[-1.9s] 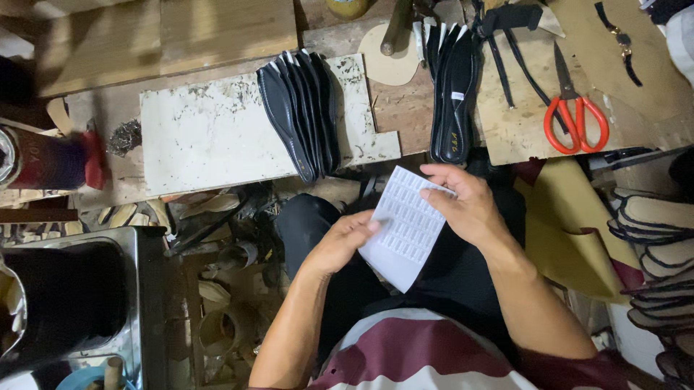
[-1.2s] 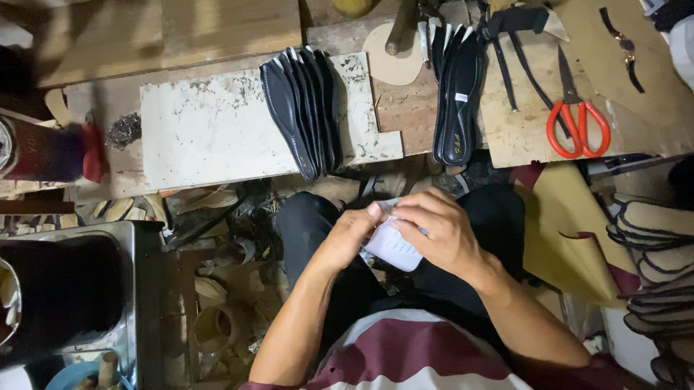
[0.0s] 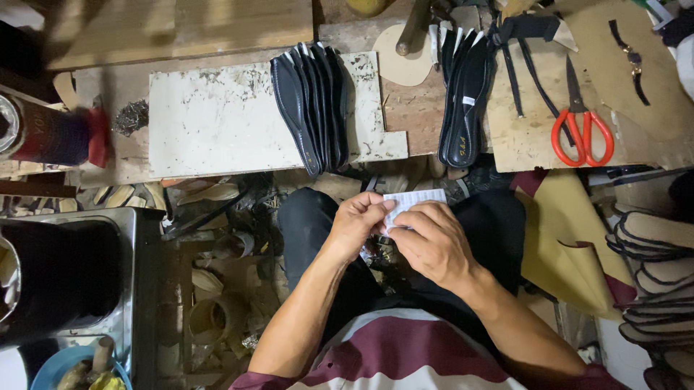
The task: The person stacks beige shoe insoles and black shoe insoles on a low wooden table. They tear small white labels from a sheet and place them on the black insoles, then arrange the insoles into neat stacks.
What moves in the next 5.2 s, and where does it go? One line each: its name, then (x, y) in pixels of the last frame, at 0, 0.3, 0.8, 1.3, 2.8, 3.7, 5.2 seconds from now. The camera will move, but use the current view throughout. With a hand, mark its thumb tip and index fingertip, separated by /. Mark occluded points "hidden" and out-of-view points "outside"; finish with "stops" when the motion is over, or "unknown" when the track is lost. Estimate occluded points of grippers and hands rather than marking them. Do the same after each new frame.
white label sheet: (412, 208) (407, 210) (414, 220) (420, 221) (254, 101) (242, 84) (242, 84)
bunch of black insoles: (311, 106) (311, 106) (311, 106) (311, 106) (311, 106) (310, 96) (404, 213)
left hand: (389, 203)/(389, 209) (384, 197)/(382, 205) (389, 213)/(395, 219) (387, 213)/(396, 216) (214, 75)/(160, 27) (357, 131)/(301, 74) (398, 238)/(391, 201)
right hand: (395, 237)/(393, 232) (400, 252)/(402, 247) (409, 228)/(399, 211) (401, 247)/(390, 235) (438, 222)/(434, 198) (420, 232)/(416, 211) (401, 207)/(445, 145)

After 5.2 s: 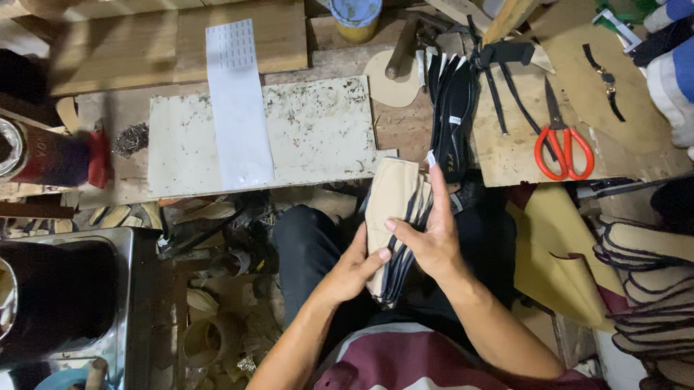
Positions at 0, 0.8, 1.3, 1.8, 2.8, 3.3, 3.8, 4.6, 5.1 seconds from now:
bunch of black insoles: (395, 227) (379, 235) (369, 218) (374, 217) (366, 215) (364, 216) (359, 213) (370, 223) (371, 223)
black insole: hidden (395, 239) (391, 219) (393, 220) (384, 216) (384, 217) (379, 215) (392, 231) (392, 232)
left hand: (390, 252)/(383, 217) (384, 255)/(387, 226) (380, 233)/(382, 208) (381, 230)/(386, 208) (380, 230)/(381, 207) (378, 235)/(382, 211) (370, 230)/(369, 204) (388, 247)/(382, 209) (389, 244)/(372, 203)
right hand: (391, 222)/(431, 163) (429, 225)/(454, 182) (407, 240)/(436, 183) (412, 232)/(436, 172) (401, 227)/(431, 181) (396, 229)/(425, 180) (401, 227)/(407, 199) (400, 228)/(401, 195) (406, 228)/(414, 194)

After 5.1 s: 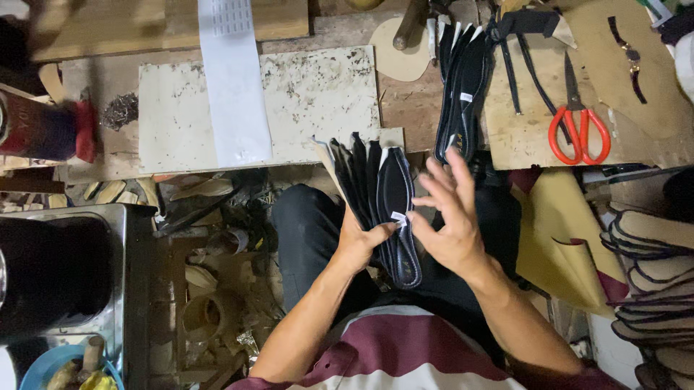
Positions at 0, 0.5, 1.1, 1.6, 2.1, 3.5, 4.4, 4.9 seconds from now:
bunch of black insoles: (375, 206) (380, 208) (363, 204) (338, 196) (339, 190) (362, 196) (355, 196) (343, 193)
black insole: (398, 216) (401, 219) (392, 214) (375, 198) (384, 190) (460, 101) stops
black insole: hidden hidden hidden hidden hidden (394, 205) (398, 203) (435, 151)
left hand: (393, 228)/(376, 184) (400, 232)/(382, 184) (386, 227)/(374, 191) (371, 213)/(355, 183) (373, 210)/(359, 177) (380, 223)/(386, 199) (388, 229)/(386, 198) (370, 217)/(372, 192)
right hand: (412, 212)/(423, 176) (410, 218)/(419, 187) (407, 218)/(431, 175) (392, 240)/(416, 198) (388, 238)/(409, 197) (400, 209)/(405, 160) (401, 212)/(438, 155) (448, 167)/(494, 119)

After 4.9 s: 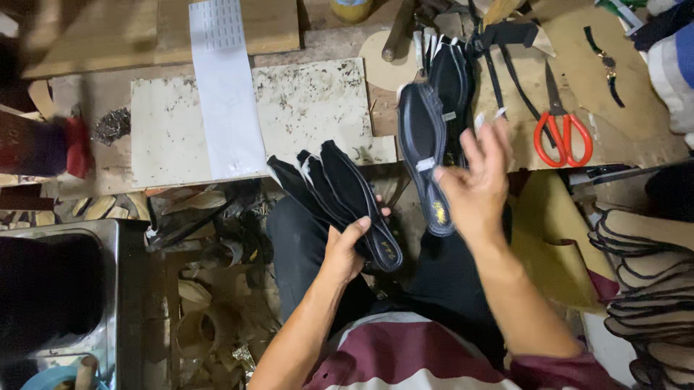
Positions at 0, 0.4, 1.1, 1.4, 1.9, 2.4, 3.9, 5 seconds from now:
black insole: (426, 158) (444, 116) (444, 116) (444, 116) (444, 116) (444, 116) hidden hidden
black insole: (360, 204) (366, 206) (377, 202) (378, 202) (380, 207) (378, 207) (402, 122) hidden
black insole: hidden hidden hidden hidden hidden hidden (373, 204) (404, 141)
left hand: (365, 224)/(367, 199) (362, 222)/(359, 200) (374, 226)/(369, 203) (378, 227)/(375, 205) (379, 233)/(375, 206) (371, 217)/(361, 196) (375, 225)/(372, 204) (366, 225)/(372, 203)
right hand: (440, 173)/(482, 126) (452, 146)/(485, 105) (394, 213)/(401, 177) (392, 213)/(404, 178) (386, 215)/(406, 178) (397, 208)/(415, 172) (391, 221)/(386, 213) (409, 157)/(416, 131)

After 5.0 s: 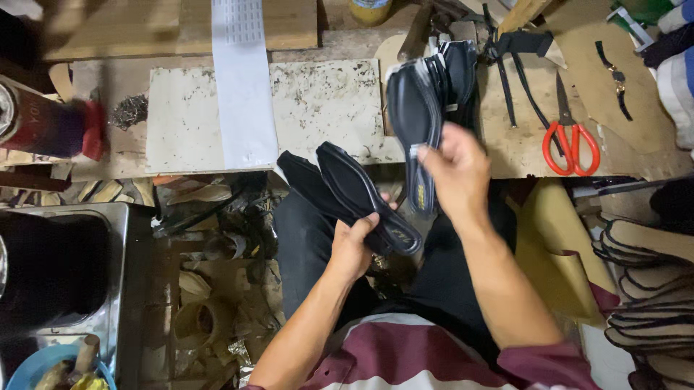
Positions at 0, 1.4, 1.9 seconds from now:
bunch of black insoles: (349, 199) (357, 190) (359, 144)
black insole: (416, 139) (408, 121) (408, 121)
left hand: (376, 218)/(382, 197) (373, 225)/(377, 201) (324, 193)/(311, 171)
right hand: (422, 153)/(430, 128) (394, 238)/(395, 216) (384, 196)/(391, 169)

